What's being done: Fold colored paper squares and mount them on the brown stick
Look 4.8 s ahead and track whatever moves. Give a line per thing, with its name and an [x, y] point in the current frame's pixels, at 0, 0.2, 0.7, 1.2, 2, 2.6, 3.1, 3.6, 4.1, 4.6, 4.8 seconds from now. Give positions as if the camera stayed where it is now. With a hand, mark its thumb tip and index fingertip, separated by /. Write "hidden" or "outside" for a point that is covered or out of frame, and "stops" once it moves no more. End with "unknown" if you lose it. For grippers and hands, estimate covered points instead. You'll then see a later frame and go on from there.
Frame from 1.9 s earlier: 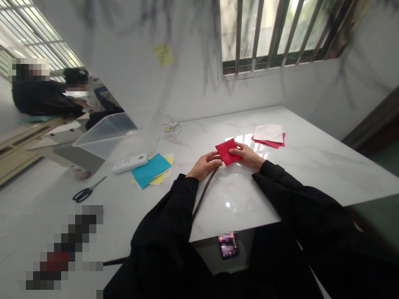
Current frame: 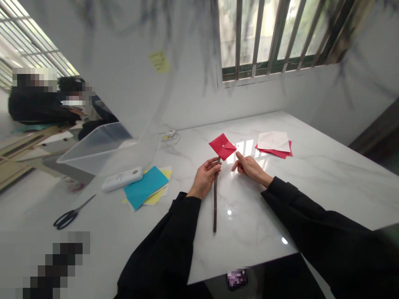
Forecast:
red paper square: [223, 147] [223, 147] [222, 147] [227, 151] [232, 151] [224, 144] [235, 152] [231, 156] [224, 163] stops
brown stick: [215, 196] [215, 197] [216, 196] [209, 198] [206, 199] [209, 193] [209, 197] [207, 203] [205, 210] [205, 213] [205, 213]
small white pin: [223, 146] [223, 147] [223, 148] [228, 151] [232, 151] [225, 144] [237, 152] [231, 156] [225, 162] stops
left hand: [222, 166]/[219, 159] [223, 166]/[219, 159] [223, 166]/[219, 160] [224, 169]/[221, 162] [224, 169]/[222, 162] [219, 164]/[218, 158] [228, 171]/[227, 164] [226, 164]/[225, 161] [226, 165]/[225, 164] stops
right hand: [236, 152]/[235, 167] [236, 151]/[236, 164] [237, 151]/[234, 162] [241, 153]/[239, 145] [248, 156]/[242, 146] [239, 160]/[235, 161] [237, 148]/[235, 150] [232, 158]/[230, 156] [228, 160]/[228, 150] [227, 164]/[226, 165] [228, 164]/[228, 165]

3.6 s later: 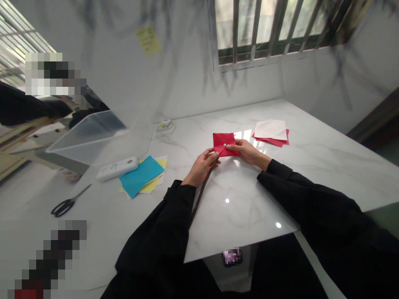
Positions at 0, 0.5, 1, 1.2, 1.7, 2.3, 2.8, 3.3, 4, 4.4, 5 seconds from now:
red paper square: [225, 145] [219, 152] [219, 154] [220, 154] [220, 153] [221, 155] [220, 154] [222, 155] [222, 155] [222, 155] [219, 154]
brown stick: [201, 191] [199, 198] [199, 201] [199, 201] [200, 200] [202, 204] stops
small white pin: [225, 145] [219, 151] [220, 154] [220, 154] [220, 154] [221, 156] [221, 156] [222, 157] stops
right hand: [226, 147]/[224, 145] [222, 149]/[223, 139] [222, 153]/[221, 154] [222, 153]/[222, 154] [222, 155]/[222, 155] [223, 157]/[224, 156] [223, 156]/[223, 155] [224, 157]/[225, 156] stops

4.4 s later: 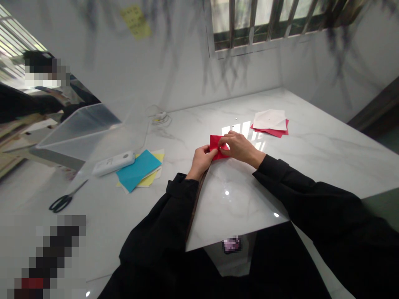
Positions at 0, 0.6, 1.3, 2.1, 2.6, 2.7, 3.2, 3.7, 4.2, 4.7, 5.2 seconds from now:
red paper square: [219, 147] [216, 147] [212, 141] [212, 135] [214, 138] [215, 139] [219, 136] [215, 138] [215, 134] [218, 129] [213, 135]
brown stick: [197, 198] [197, 198] [206, 196] [210, 198] [209, 196] [209, 198] [206, 196] [198, 196] stops
small white pin: [219, 148] [221, 149] [228, 136] hidden hidden hidden hidden hidden hidden hidden hidden
left hand: [219, 150]/[219, 149] [217, 150]/[218, 150] [213, 144]/[210, 146] [219, 143]/[212, 142] [209, 140]/[208, 150] [211, 141]/[209, 151] [215, 143]/[204, 138] [208, 142]/[196, 129] [202, 141]/[187, 126] [201, 136]/[194, 125] [208, 143]/[207, 141]
right hand: [222, 148]/[220, 149] [224, 149]/[221, 148] [229, 135]/[228, 137] [220, 138]/[221, 142] [216, 142]/[222, 127] [219, 139]/[225, 122] [232, 132]/[234, 118] [232, 138]/[222, 133] [232, 136]/[226, 133] [235, 134]/[227, 125] [230, 139]/[221, 126]

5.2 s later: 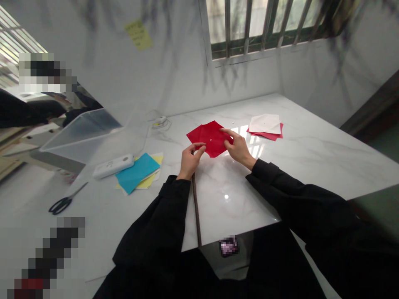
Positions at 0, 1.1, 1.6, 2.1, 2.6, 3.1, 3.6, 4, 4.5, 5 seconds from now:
red paper square: [210, 139] [215, 140] [220, 143] [285, 80] [261, 123] [266, 122] stops
brown stick: [195, 198] [184, 202] [185, 201] [191, 196] [192, 196] [193, 193] [203, 189] [210, 186] stops
blue paper square: [137, 173] [137, 173] [137, 173] [137, 173] [137, 173] [137, 173] [137, 173] [137, 173] [140, 163] [137, 158]
cream paper square: [156, 177] [156, 177] [156, 177] [156, 177] [156, 177] [156, 177] [156, 177] [156, 177] [156, 177] [143, 165]
left hand: [206, 146]/[205, 144] [205, 148]/[203, 138] [208, 150]/[207, 139] [199, 145]/[190, 134] [197, 146]/[197, 140] [192, 147]/[189, 140] [195, 151]/[189, 136] [170, 162]/[168, 150] [146, 170]/[143, 172] [140, 162]/[133, 165]
right hand: [227, 142]/[218, 130] [227, 137]/[222, 131] [225, 136]/[223, 136] [278, 106]/[275, 94] [258, 121]/[261, 119] [206, 155]/[212, 160] [218, 144]/[221, 149] [220, 141]/[222, 146] stops

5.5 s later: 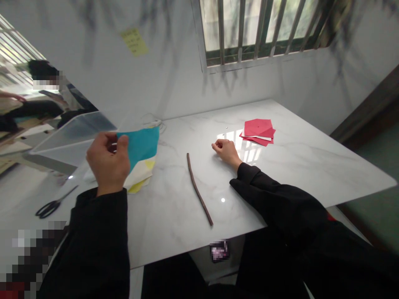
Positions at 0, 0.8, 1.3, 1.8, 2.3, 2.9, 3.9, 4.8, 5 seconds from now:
blue paper square: [138, 145] [191, 149] [198, 146] [201, 152] [203, 144] [197, 146] [202, 152] [208, 142] [207, 142]
left hand: [125, 138]/[120, 138] [174, 149]/[174, 152] [188, 151]/[183, 150] [175, 141]/[189, 142] [193, 146]/[197, 144] [196, 150]/[191, 147] [202, 153]/[198, 148] [205, 152]/[202, 152] [207, 154]/[199, 143]
right hand: [213, 144]/[215, 149] [210, 142]/[209, 150] [208, 146]/[213, 148] [213, 145]/[213, 144] [215, 142]/[219, 143] [216, 134]/[214, 145] [205, 153]/[207, 154] [210, 145]/[213, 147] [208, 146]/[212, 148]

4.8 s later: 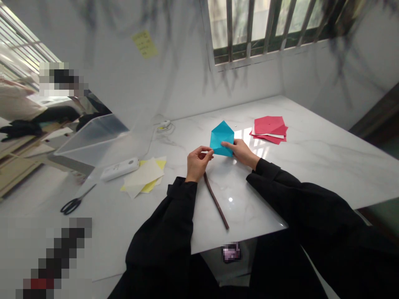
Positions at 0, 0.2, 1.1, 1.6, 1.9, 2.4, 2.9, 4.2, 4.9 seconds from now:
blue paper square: [222, 140] [221, 140] [210, 141] [205, 139] [205, 139] [214, 143] [216, 146] [215, 149] [216, 150]
left hand: [216, 151]/[213, 151] [218, 152]/[209, 141] [212, 150]/[196, 136] [208, 148]/[196, 141] [209, 147]/[205, 146] [212, 149]/[207, 147] [214, 150]/[206, 142] [215, 152]/[205, 141] [218, 154]/[213, 147]
right hand: [220, 143]/[223, 146] [219, 144]/[222, 147] [216, 148]/[219, 154] [216, 150]/[219, 156] [216, 149]/[219, 156] [216, 149]/[223, 153] [217, 146]/[224, 149] [219, 148]/[220, 152] [217, 152]/[219, 154]

